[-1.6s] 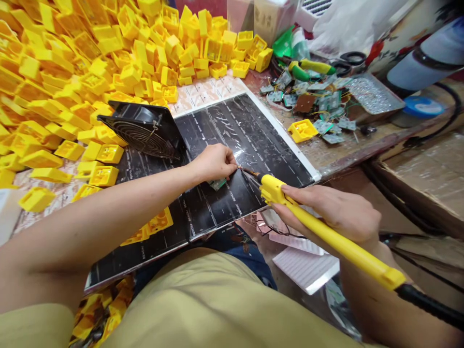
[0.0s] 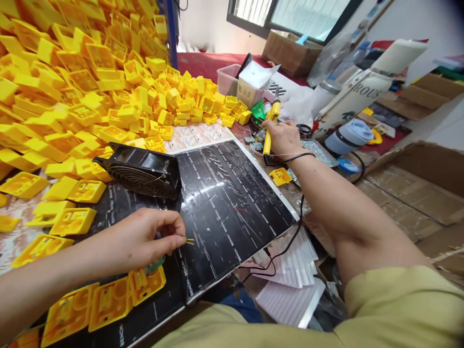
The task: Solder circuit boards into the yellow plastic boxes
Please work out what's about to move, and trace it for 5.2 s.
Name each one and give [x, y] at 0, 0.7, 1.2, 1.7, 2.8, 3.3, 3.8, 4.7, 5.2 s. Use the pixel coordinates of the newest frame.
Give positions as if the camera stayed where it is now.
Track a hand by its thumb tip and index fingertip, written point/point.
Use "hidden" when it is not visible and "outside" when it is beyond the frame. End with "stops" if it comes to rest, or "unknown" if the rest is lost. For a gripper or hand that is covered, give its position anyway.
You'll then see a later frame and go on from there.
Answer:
yellow soldering gun: [270, 126] [257, 126] [248, 126] hidden [319, 161] [314, 162] [320, 169] [279, 183] [333, 160]
green circuit board with yellow wires: [154, 264] hidden hidden hidden [195, 241] stops
small round buzzer: hidden hidden hidden hidden hidden [262, 146] [287, 172] [257, 192] [298, 167]
left hand: [187, 240]/[174, 247] [195, 244]/[189, 253] [210, 240]/[209, 248] [222, 241]/[221, 238] [257, 144]/[256, 140] [264, 140]/[268, 134] [280, 173]/[293, 166] [238, 199]/[239, 200] [269, 177]/[269, 184]
right hand: [257, 136]/[261, 127] [249, 135]/[252, 128] [237, 137]/[241, 129] unknown

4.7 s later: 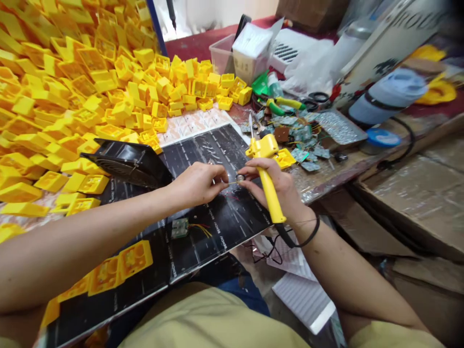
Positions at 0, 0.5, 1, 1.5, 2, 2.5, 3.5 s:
yellow soldering gun: [265, 166] [331, 131] [337, 111] [332, 127] [335, 136] [331, 147] [285, 124]
small round buzzer: hidden hidden hidden hidden hidden [260, 149] [230, 167]
small round buzzer: [240, 178] [289, 145] hidden hidden hidden hidden hidden
brown circuit board: [281, 133] [281, 133] [281, 133] [281, 133] [281, 133] [281, 133] [254, 154]
left hand: [224, 186]/[227, 187] [260, 161]/[260, 168] [254, 122]/[262, 120] [252, 129]/[254, 126] [265, 116]/[265, 112] [257, 144]/[257, 146] [232, 158]/[228, 160]
right hand: [242, 183]/[247, 167] [285, 152]/[306, 133] [300, 121]/[317, 106] [301, 139]/[310, 124] [303, 146]/[312, 132] [298, 155]/[306, 142] [259, 148]/[265, 131]

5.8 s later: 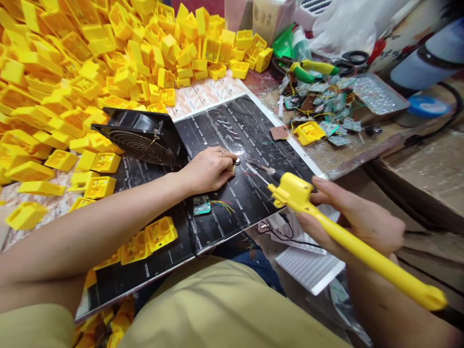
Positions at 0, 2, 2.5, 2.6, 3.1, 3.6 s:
yellow soldering gun: [312, 208] hidden hidden hidden [305, 211] [287, 212]
green circuit board with yellow wires: [202, 205] [202, 205] [210, 196] [212, 195] [219, 187] [219, 187]
left hand: [233, 170]/[225, 177] [263, 157]/[266, 162] [225, 207]/[222, 207] [226, 198]/[224, 199] [225, 167]/[225, 170] [225, 166]/[226, 168]

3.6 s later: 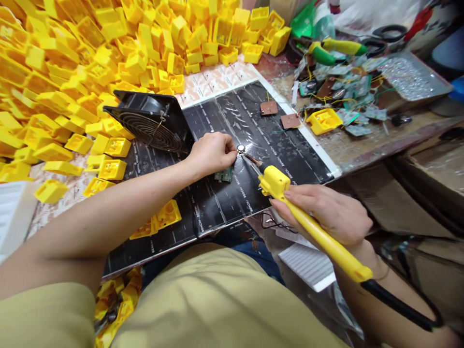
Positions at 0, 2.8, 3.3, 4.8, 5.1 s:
yellow soldering gun: [290, 198] hidden [290, 188] [281, 187] [271, 179]

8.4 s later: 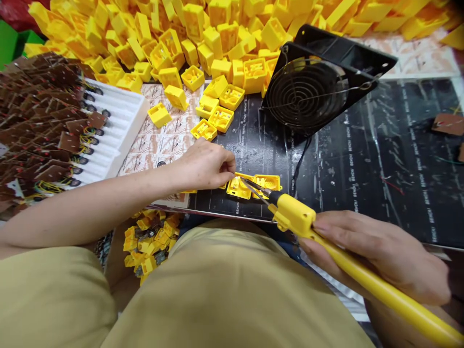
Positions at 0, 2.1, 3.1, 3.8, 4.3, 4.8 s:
yellow soldering gun: [312, 230] [317, 234] [300, 231] [333, 240] [320, 235] [304, 202]
left hand: [225, 173]/[227, 176] [225, 180]/[218, 187] [225, 183]/[223, 186] [227, 183]/[223, 186] [228, 184]/[222, 188] [233, 198]/[240, 172]
right hand: [304, 235]/[307, 235] [311, 243]/[317, 221] [296, 250]/[302, 246] [326, 262]/[322, 253] [313, 252]/[317, 240] unknown

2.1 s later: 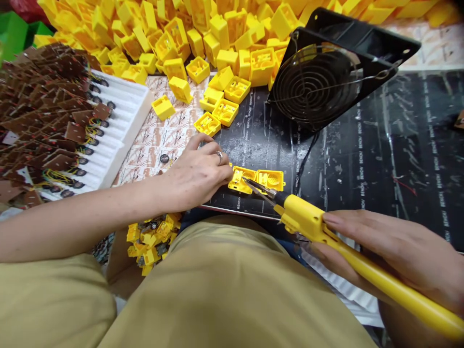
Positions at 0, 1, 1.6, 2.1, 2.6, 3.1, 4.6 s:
yellow soldering gun: [319, 230] [301, 227] [335, 237] [322, 232] [307, 198] [297, 174] hidden
yellow plastic box: [241, 180] [243, 180] [244, 180] [243, 180] [242, 182] [266, 183] hidden
yellow plastic box: hidden hidden hidden hidden [185, 176] hidden [208, 173]
left hand: [226, 174]/[220, 181] [227, 177]/[225, 180] [228, 178]/[225, 180] [229, 178]/[224, 182] [234, 193]/[243, 167] [168, 200]/[175, 186] [219, 188]/[221, 157]
right hand: [312, 239]/[319, 216] [296, 246]/[302, 242] [326, 259]/[322, 250] [313, 248]/[319, 236] unknown

